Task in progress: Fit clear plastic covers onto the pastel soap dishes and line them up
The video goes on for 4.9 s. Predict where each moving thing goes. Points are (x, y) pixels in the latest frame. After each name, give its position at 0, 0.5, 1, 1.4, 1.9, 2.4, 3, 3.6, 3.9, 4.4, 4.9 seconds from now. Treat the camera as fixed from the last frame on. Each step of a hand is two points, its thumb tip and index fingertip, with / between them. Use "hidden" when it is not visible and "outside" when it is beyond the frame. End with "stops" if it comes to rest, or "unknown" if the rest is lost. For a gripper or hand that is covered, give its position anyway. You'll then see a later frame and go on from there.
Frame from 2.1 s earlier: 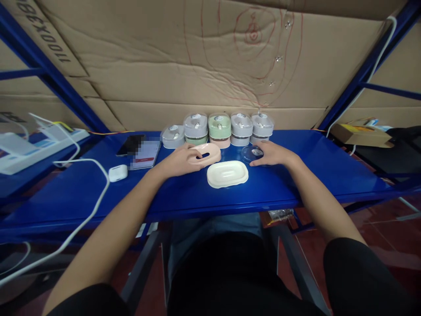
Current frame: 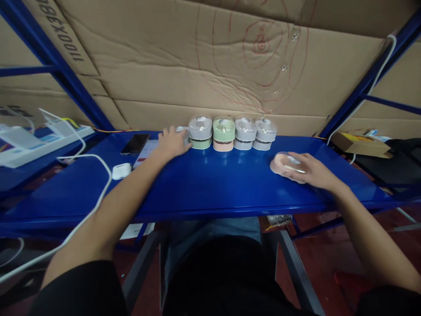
pink soap dish: (288, 167) (277, 151) (270, 141) (273, 141) stops
grey soap dish: (182, 136) (192, 164) (231, 167) (239, 171) (232, 168) (207, 156) (231, 171) (232, 174) (278, 140) (269, 132) (270, 133)
clear plastic cover: (289, 162) (278, 147) (269, 135) stops
clear plastic cover: (182, 131) (192, 160) (231, 163) (239, 164) (256, 151) (257, 158) (254, 148) (234, 170) (279, 136) (269, 125) (270, 127)
left hand: (191, 143)/(186, 130) (199, 168)/(189, 161) (231, 181)/(230, 159) (234, 185)/(233, 147) (225, 179)/(229, 169) (205, 166)/(200, 162) (227, 186)/(228, 159) (230, 190)/(226, 151) (226, 174)/(222, 152) (223, 171)/(222, 156) (182, 297)/(187, 295)

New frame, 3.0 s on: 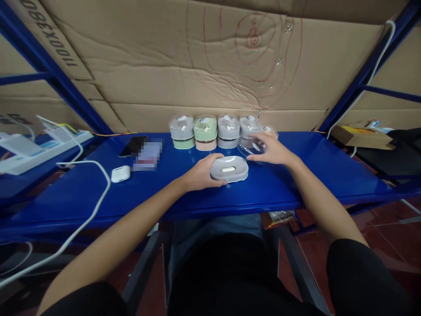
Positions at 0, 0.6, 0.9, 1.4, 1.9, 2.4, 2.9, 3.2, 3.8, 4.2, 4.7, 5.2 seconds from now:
grey soap dish: (230, 169) (231, 172) (276, 137) (268, 128) (269, 130) (268, 128) (267, 128) (268, 129) (234, 146) (228, 165) (230, 165) (203, 149)
clear plastic cover: (252, 146) (232, 168) (277, 132) (267, 121) (269, 123) (268, 122) (267, 123) (268, 123) (235, 140) (229, 160) (252, 149) (252, 158)
left hand: (227, 184)/(226, 158) (229, 188)/(224, 150) (224, 172)/(220, 150) (222, 170)/(221, 154) (185, 294)/(190, 292) (184, 292)/(207, 253) (191, 297)/(206, 268) (194, 284)/(196, 290) (222, 169)/(215, 141) (228, 179)/(222, 151) (226, 175)/(228, 165) (203, 155)/(200, 154)
right hand: (246, 161)/(243, 138) (236, 189)/(222, 158) (269, 142)/(272, 125) (273, 112)/(277, 120) (279, 117)/(278, 124) (269, 120)/(276, 119) (259, 137)/(271, 118) (263, 136)/(272, 120) (246, 162)/(235, 132) (230, 183)/(219, 151) (247, 161)/(245, 147) (252, 173)/(245, 152)

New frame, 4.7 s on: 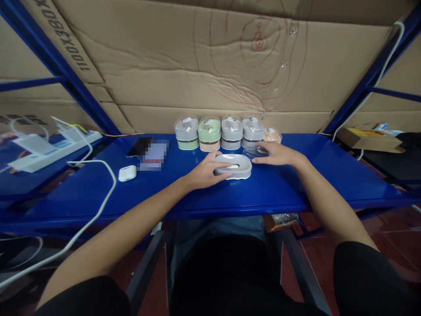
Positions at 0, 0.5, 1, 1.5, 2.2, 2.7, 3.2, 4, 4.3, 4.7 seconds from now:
pink soap dish: (272, 138) (272, 138) (272, 138) (272, 138) (272, 138) (273, 143) (275, 161) (245, 173) (245, 172) (228, 147)
grey soap dish: (234, 166) (207, 150) (193, 157) (231, 165) (231, 167) (221, 157) (205, 156) stops
clear plastic cover: (272, 133) (272, 133) (272, 133) (272, 133) (272, 133) (273, 137) (273, 156) (262, 145) (263, 148) (264, 154)
clear plastic cover: (255, 150) (255, 159) (255, 160) (256, 153) (231, 161) (220, 153) (205, 152) stops
left hand: (230, 176)/(232, 167) (206, 156)/(204, 155) (195, 166)/(187, 162) (226, 179)/(225, 164) (228, 180)/(224, 151) (221, 170)/(225, 160) (224, 171)/(223, 168) (235, 188)/(243, 174) (236, 185)/(242, 175) (218, 163)/(218, 153)
right hand: (251, 162)/(248, 148) (255, 175)/(249, 154) (256, 174)/(250, 153) (254, 164)/(252, 147) (248, 145)/(244, 138) (263, 141)/(271, 135) (257, 168)/(258, 150) (261, 152)/(262, 145) (259, 155)/(262, 147) (265, 167)/(262, 150)

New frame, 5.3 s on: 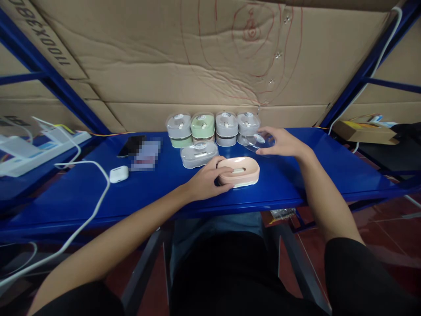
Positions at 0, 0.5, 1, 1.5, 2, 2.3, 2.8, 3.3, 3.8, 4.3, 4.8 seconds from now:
pink soap dish: (239, 172) (236, 169) (235, 169) (232, 169) (243, 152) (242, 154) (286, 143) (273, 124) (268, 123) (283, 131) (280, 132)
grey soap dish: (199, 155) (199, 155) (199, 155) (199, 155) (211, 160) (241, 170) (282, 156) (271, 137) (267, 138) (265, 135) (265, 135)
clear plastic cover: (256, 140) (236, 162) (235, 163) (233, 163) (244, 146) (243, 147) (287, 137) (274, 119) (269, 118) (284, 127) (280, 127)
clear plastic cover: (199, 149) (199, 149) (199, 149) (199, 149) (212, 154) hidden hidden hidden hidden (265, 130) (265, 130)
left hand: (230, 185)/(235, 171) (231, 186)/(222, 147) (229, 186)/(222, 147) (230, 181)/(222, 144) (211, 167)/(207, 147) (238, 175)/(227, 146) (235, 143)/(236, 128) (214, 138)/(210, 118) (215, 138)/(212, 124) (215, 139)/(212, 125) (215, 139)/(209, 127)
right hand: (255, 154)/(253, 135) (242, 180)/(230, 155) (237, 181)/(226, 155) (236, 184)/(224, 156) (246, 168)/(236, 135) (242, 169)/(236, 137) (282, 155)/(289, 131) (267, 122)/(280, 116) (264, 123)/(277, 119) (280, 130)/(291, 128) (280, 128)/(287, 127)

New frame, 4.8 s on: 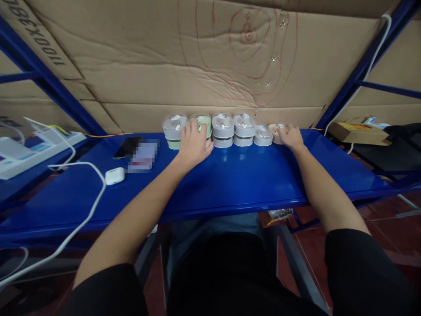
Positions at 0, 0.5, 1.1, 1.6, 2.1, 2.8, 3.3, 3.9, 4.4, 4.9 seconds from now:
left hand: (212, 140)/(207, 128) (215, 141)/(208, 127) (214, 141)/(207, 127) (216, 142)/(208, 127) (215, 142)/(208, 126) (213, 143)/(206, 127) (214, 143)/(207, 127) (214, 138)/(212, 129) (207, 137)/(211, 136) (206, 143)/(210, 140)
right hand: (277, 129)/(284, 128) (277, 129)/(284, 129) (276, 141)/(281, 127) (275, 135)/(284, 129) (276, 135)/(285, 129) (273, 141)/(285, 131) (273, 142)/(283, 130) (275, 133)/(284, 120) (171, 192)/(170, 196) (171, 202)/(173, 202)

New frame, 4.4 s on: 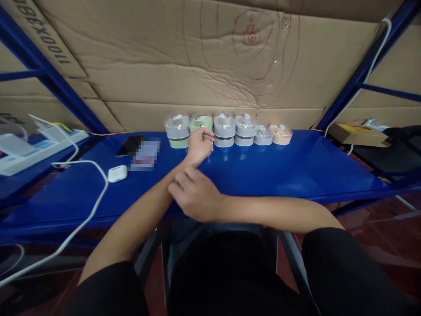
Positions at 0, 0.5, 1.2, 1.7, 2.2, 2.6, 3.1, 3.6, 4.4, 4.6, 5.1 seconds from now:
grey soap dish: (245, 126) (245, 126) (244, 125) (232, 146) (232, 165) (231, 163) (209, 155) (232, 160) (232, 165) (231, 165) (280, 148)
clear plastic cover: (245, 119) (245, 119) (244, 120) (232, 141) (231, 159) (258, 145) (256, 152) (257, 151) (232, 160) (231, 160) (281, 144)
cream soap dish base: hidden hidden hidden hidden (240, 178) (232, 171) (232, 171) (232, 171) hidden hidden hidden
left hand: (209, 136)/(212, 136) (207, 143)/(212, 139) (214, 142)/(219, 141) (217, 154)/(210, 131) (232, 180)/(229, 147) (227, 173)/(230, 166) (210, 165)/(203, 160) (229, 174)/(227, 162) (234, 181)/(225, 140) (233, 182)/(226, 142) (230, 172)/(225, 147)
right hand: (173, 191)/(172, 195) (174, 200)/(176, 201) (238, 129)/(247, 117) (240, 156)/(229, 132) (232, 179)/(220, 148) (250, 152)/(251, 142) (254, 165)/(250, 146) (255, 165)/(249, 145) (230, 177)/(219, 152) (230, 180)/(219, 153) (276, 157)/(278, 135)

